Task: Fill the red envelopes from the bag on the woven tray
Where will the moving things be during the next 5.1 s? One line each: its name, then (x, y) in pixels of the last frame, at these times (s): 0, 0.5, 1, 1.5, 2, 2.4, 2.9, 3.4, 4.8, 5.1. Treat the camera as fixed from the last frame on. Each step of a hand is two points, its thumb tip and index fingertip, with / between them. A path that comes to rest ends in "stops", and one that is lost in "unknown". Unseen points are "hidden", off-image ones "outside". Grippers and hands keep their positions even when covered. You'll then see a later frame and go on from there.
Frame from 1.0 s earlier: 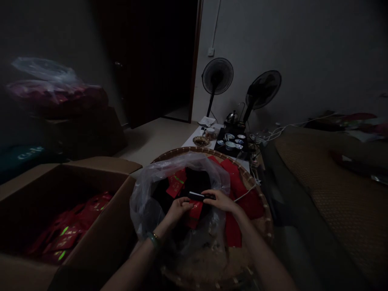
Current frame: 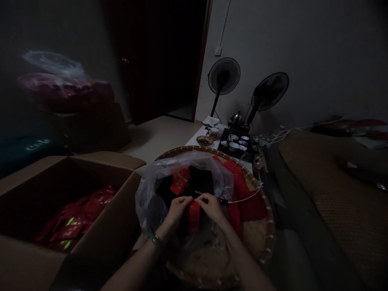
red envelope with gold print: hidden hidden hidden (180, 181) (180, 183) (186, 206) (188, 216) (186, 219) (188, 214) (188, 213)
left hand: (193, 199)/(194, 203) (192, 202)/(193, 208) (167, 188)/(165, 183) (177, 190)/(177, 184) (177, 192)/(178, 189) (180, 193)/(185, 195) (184, 215)/(184, 201) (181, 216)/(186, 208) (176, 216)/(182, 214) (178, 218)/(185, 216)
right hand: (196, 198)/(196, 202) (193, 208)/(194, 209) (194, 204)/(192, 206) (190, 213)/(189, 212) (191, 214)/(188, 213) (203, 200)/(203, 191) (193, 214)/(190, 198) (193, 213)/(189, 202) (198, 214)/(193, 218) (193, 214)/(195, 222)

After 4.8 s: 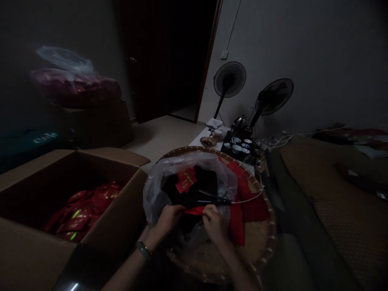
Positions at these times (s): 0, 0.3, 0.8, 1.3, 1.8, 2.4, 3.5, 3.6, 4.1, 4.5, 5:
red envelope with gold print: (194, 211) (194, 210) (193, 214) (190, 214) (181, 214) (179, 212) (178, 206) (179, 204) (180, 206) (185, 205) (185, 207)
left hand: (182, 212)/(188, 211) (184, 214)/(190, 213) (185, 218)/(190, 220) (185, 218)/(189, 205) (184, 214)/(186, 209) (173, 209)/(178, 209) (167, 206)/(177, 205) (167, 204)/(176, 205) (175, 206)/(183, 209) (186, 207)/(187, 209) (184, 206)/(189, 199)
right hand: (204, 212)/(199, 215) (199, 211)/(200, 219) (194, 218)/(193, 216) (194, 220)/(190, 222) (189, 227)/(181, 219) (183, 218)/(179, 221) (189, 212)/(184, 208) (191, 212)/(187, 207) (197, 206)/(198, 201) (193, 202)/(191, 196) (195, 210)/(188, 206)

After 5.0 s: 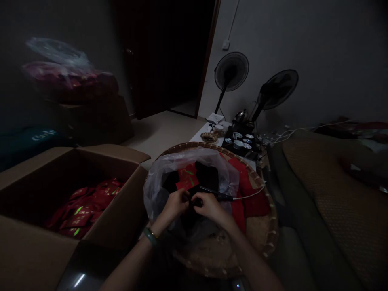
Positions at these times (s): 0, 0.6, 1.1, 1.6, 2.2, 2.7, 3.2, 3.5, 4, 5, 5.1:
red envelope with gold print: (187, 204) (188, 203) (186, 202) (188, 206) (188, 206) (190, 205) (189, 203) (188, 203) (188, 203) (193, 207) (193, 208)
left hand: (185, 203)/(190, 196) (187, 202)/(189, 195) (182, 199)/(186, 193) (180, 201)/(187, 199) (181, 203)/(187, 199) (185, 206)/(193, 201) (182, 204)/(190, 199) (181, 204)/(190, 198) (182, 205)/(189, 195) (194, 219)/(194, 215) (194, 220)/(193, 218)
right hand: (197, 207)/(190, 202) (198, 211)/(191, 206) (198, 201)/(191, 196) (196, 224)/(191, 219) (198, 218)/(193, 216) (198, 203)/(195, 199) (202, 205)/(199, 197) (192, 207)/(189, 205) (193, 207)/(191, 197) (198, 197)/(198, 198) (195, 199)/(196, 196)

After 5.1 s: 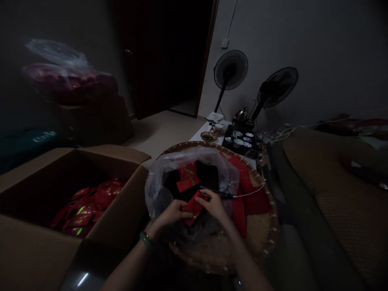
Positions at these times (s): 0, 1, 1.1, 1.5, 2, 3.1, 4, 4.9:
black corded heat sealer: (219, 194) (219, 194) (219, 194) (215, 194) (213, 194) (216, 190) (217, 189) (221, 184)
red envelope with gold print: (194, 207) (194, 210) (194, 209) (192, 197) (192, 195) (206, 204) stops
left hand: (195, 218)/(194, 216) (199, 214)/(198, 213) (200, 212)/(199, 211) (196, 202)/(197, 198) (196, 199)/(194, 195) (211, 207)/(210, 204) (210, 207)/(209, 205) (204, 194)/(200, 199)
right hand: (196, 198)/(196, 194) (195, 194)/(193, 199) (198, 192)/(193, 192) (216, 200)/(212, 188) (214, 201)/(209, 189) (214, 194)/(212, 187) (217, 195)/(214, 188) (217, 191)/(216, 182)

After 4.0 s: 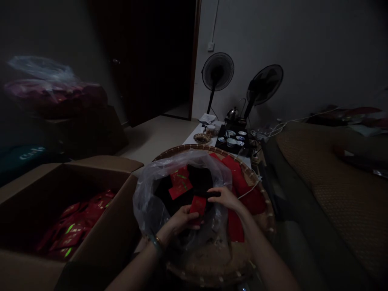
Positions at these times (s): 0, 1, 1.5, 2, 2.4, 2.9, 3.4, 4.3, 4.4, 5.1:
black corded heat sealer: (209, 194) (214, 188) (206, 205) stops
red envelope with gold print: (197, 209) (196, 212) (190, 217) (128, 190) hidden hidden hidden hidden hidden hidden
red envelope with gold print: hidden (180, 189) (180, 189) (180, 189) (177, 187) (179, 199) (177, 211) (182, 210) (183, 213) (184, 217)
left hand: (201, 214)/(201, 211) (195, 200)/(191, 206) (190, 201)/(189, 204) (120, 194)/(129, 189) (148, 201)/(150, 195) (174, 209)/(177, 207) (173, 213)/(177, 209) (173, 212)/(179, 209) (174, 213)/(181, 209) (179, 220)/(186, 206)
right hand: (208, 200)/(206, 193) (209, 195)/(209, 186) (192, 199)/(193, 202) (201, 195)/(195, 198) (175, 195)/(169, 187) (177, 200)/(181, 186) (183, 204)/(178, 195) (183, 213)/(183, 210) (182, 214)/(179, 211) (182, 215)/(179, 221)

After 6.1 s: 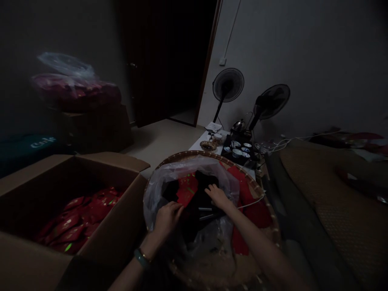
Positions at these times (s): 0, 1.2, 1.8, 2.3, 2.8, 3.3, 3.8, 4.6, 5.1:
small black packet: (207, 191) (209, 188) (198, 196) (186, 205) (187, 209) (185, 208) (184, 210) hidden hidden
left hand: (182, 208)/(185, 207) (175, 214)/(185, 210) (177, 215)/(186, 208) (180, 213)/(185, 206) (180, 215)/(187, 207) (182, 215)/(188, 206) (182, 215)/(188, 208) (180, 215)/(186, 205) (182, 212)/(187, 201)
right hand: (214, 200)/(206, 194) (209, 187)/(208, 182) (203, 191)/(198, 190) (188, 211)/(184, 200) (190, 214)/(183, 209) (188, 211)/(184, 209) (188, 215)/(181, 211) (187, 211)/(183, 206) (188, 221)/(185, 222)

